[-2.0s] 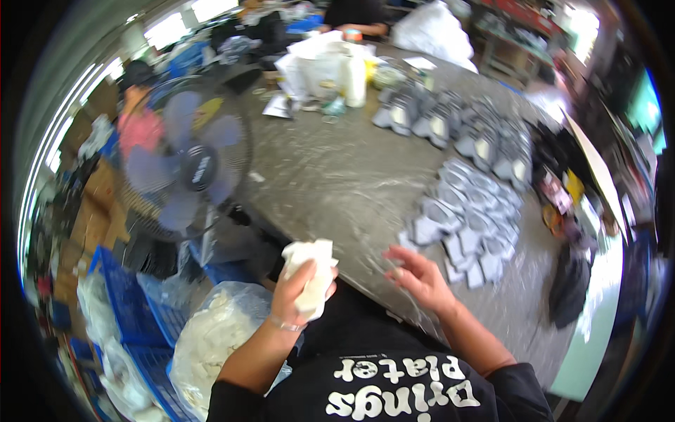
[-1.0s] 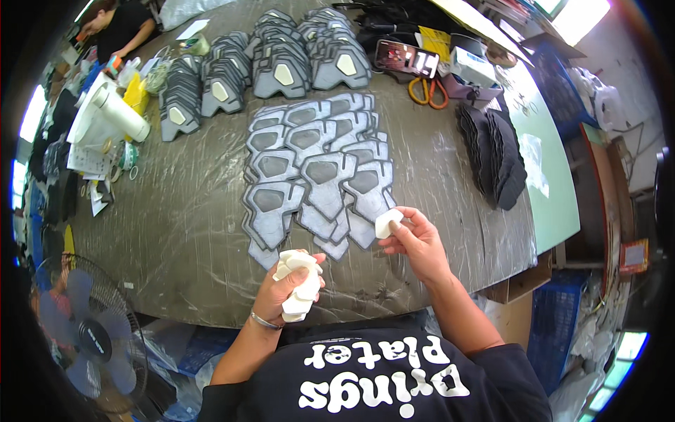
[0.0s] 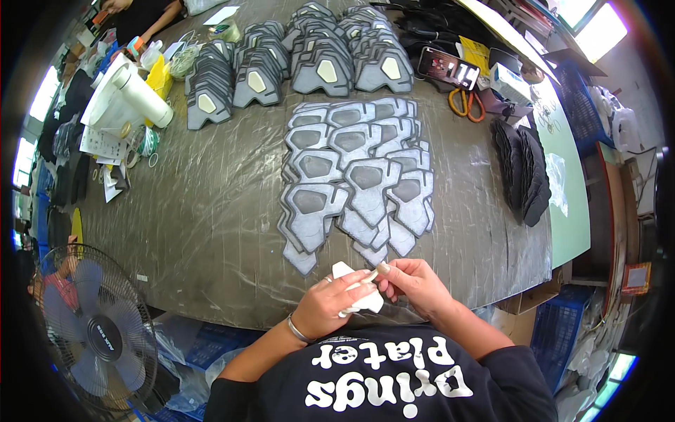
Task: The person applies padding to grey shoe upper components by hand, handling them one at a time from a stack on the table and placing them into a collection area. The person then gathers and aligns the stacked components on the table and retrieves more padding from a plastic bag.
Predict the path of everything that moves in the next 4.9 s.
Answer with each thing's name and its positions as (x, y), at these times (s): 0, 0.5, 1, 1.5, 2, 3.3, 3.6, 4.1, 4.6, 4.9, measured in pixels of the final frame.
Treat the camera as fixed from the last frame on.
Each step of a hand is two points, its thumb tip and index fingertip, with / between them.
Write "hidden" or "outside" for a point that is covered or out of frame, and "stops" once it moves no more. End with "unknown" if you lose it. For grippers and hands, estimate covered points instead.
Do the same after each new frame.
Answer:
bunch of white foam pads: (355, 289) (315, 281) (288, 257) (307, 268) (308, 272) (323, 316) stops
white foam pad: (369, 276) (391, 241) (341, 260) (337, 243) (337, 224) (344, 268) (339, 263) stops
grey shoe upper piece: (310, 210) (310, 210) (310, 210) (310, 210) (335, 212) (353, 273) stops
left hand: (352, 303)/(372, 286) (322, 271)/(320, 251) (296, 242)/(294, 232) (314, 254)/(312, 241) (317, 257)/(316, 241) (336, 308)/(339, 291) stops
right hand: (382, 268)/(377, 282) (402, 245)/(398, 249) (361, 263)/(364, 258) (357, 249)/(357, 245) (358, 228)/(354, 231) (363, 264)/(369, 266) (358, 261)/(365, 263) stops

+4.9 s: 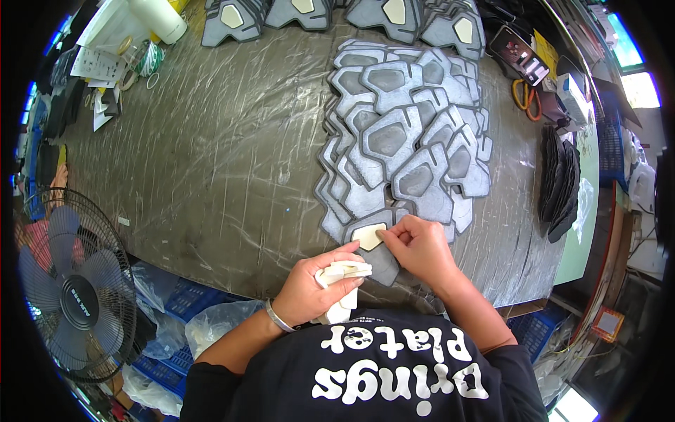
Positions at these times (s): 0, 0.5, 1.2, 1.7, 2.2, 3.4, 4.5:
bunch of white foam pads: (340, 288) (336, 287) (279, 262) (223, 241) (376, 252) (382, 253) (373, 228)
white foam pad: (369, 236) (378, 236) (303, 216) (221, 182) stops
grey shoe upper piece: (374, 246) (381, 249) (321, 225) (228, 192) stops
grey shoe upper piece: (422, 183) (422, 183) (422, 183) (422, 183) (422, 186) (436, 149) (428, 127)
left hand: (358, 283)/(362, 262) (352, 279)/(356, 259) (285, 246)/(288, 236) (224, 223)/(226, 203) (396, 242)/(398, 232) (407, 246)/(412, 224) (399, 214)/(402, 186)
right hand: (383, 235)/(394, 239) (387, 245)/(395, 220) (406, 237)/(416, 214) (440, 203)/(453, 204) (446, 196)/(439, 210) (460, 134)/(446, 153) (450, 164)/(451, 166)

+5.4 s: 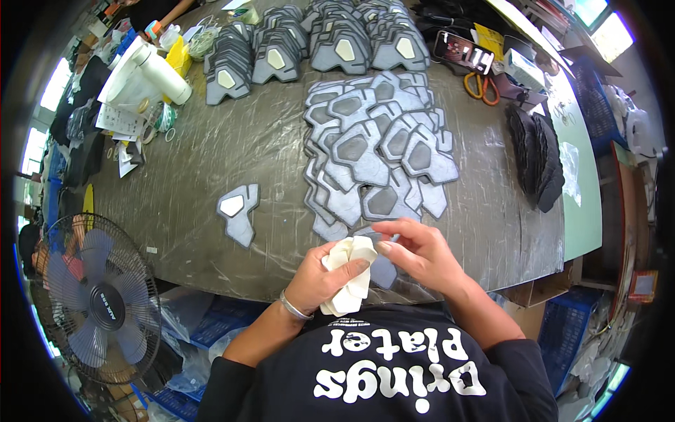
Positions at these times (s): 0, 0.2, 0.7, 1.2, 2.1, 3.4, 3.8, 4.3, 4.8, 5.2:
bunch of white foam pads: (348, 273) (353, 264) (339, 261) (341, 283) (331, 281) (342, 282) (342, 284) (327, 288) (221, 249) (346, 262)
white foam pad: hidden hidden (390, 222) (373, 270) (377, 253) (374, 252) (373, 246) (358, 254) (242, 213) (238, 213)
grey shoe upper piece: (378, 256) (378, 256) (378, 256) (378, 256) (378, 256) (378, 256) (378, 256) (363, 259) (246, 222) (243, 222)
left hand: (364, 261)/(366, 252) (371, 257)/(372, 243) (354, 244)/(359, 237) (360, 276)/(359, 265) (348, 275)/(350, 264) (359, 286)/(358, 275) (358, 285)/(359, 276) (338, 276)/(338, 260) (231, 233)/(229, 228) (359, 247)/(361, 241)
right hand: (382, 246)/(383, 235) (377, 246)/(376, 227) (391, 233)/(398, 229) (384, 260)/(382, 248) (388, 248)/(392, 255) (384, 249)/(394, 257) (386, 243)/(404, 229) (377, 254)/(379, 234) (385, 238)/(380, 227) (370, 239)/(365, 224)

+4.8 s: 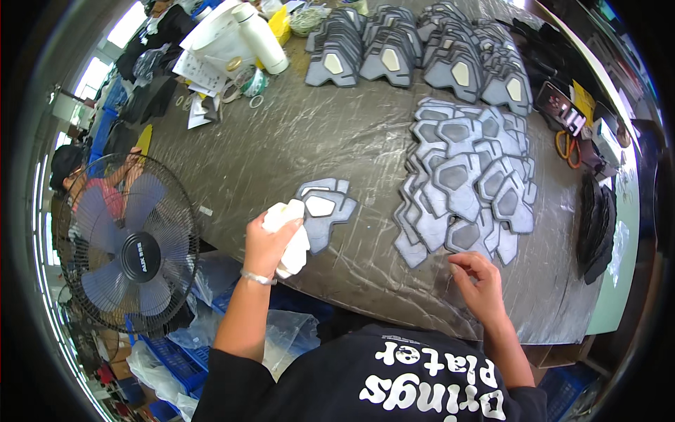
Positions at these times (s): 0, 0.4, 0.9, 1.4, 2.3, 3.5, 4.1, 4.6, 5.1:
bunch of white foam pads: (288, 236) (416, 284) (416, 291) (403, 286) (427, 280) (404, 308) (406, 300) (394, 297) (399, 297)
white foam pad: hidden (432, 257) (445, 275) (431, 270) (454, 266) (433, 298) (436, 282) (461, 269) (440, 268)
grey shoe upper piece: (471, 234) (471, 234) (471, 234) (464, 241) (453, 232) (440, 257) (445, 269) stops
left hand: (304, 224)/(302, 218) (433, 274)/(435, 268) (434, 278)/(434, 275) (422, 274)/(423, 269) (448, 270)/(447, 268) (420, 301)/(424, 293) (427, 285)/(428, 280) (417, 286)/(423, 278) unknown
right hand: (454, 269)/(452, 258) (444, 268)/(442, 253) (458, 276)/(454, 272) (468, 272)/(482, 264) (482, 233)/(487, 221) (475, 239)/(467, 255) (455, 281)/(452, 271) (473, 272)/(468, 273) (451, 271)/(449, 280)

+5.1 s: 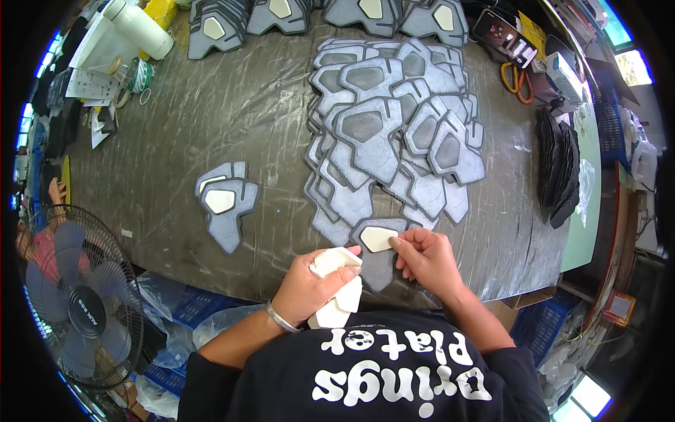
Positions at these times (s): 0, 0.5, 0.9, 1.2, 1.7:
bunch of white foam pads: (335, 286) (340, 285) (344, 283) (344, 283) (314, 292)
white foam pad: (379, 238) (379, 239) (377, 240) (377, 240) (350, 259)
grey shoe upper piece: (379, 250) (379, 250) (379, 250) (379, 250) (356, 268)
right hand: (393, 241)/(393, 249) (392, 241)/(395, 249) (390, 242)/(395, 251) (390, 242)/(403, 235) (369, 260)/(373, 236)

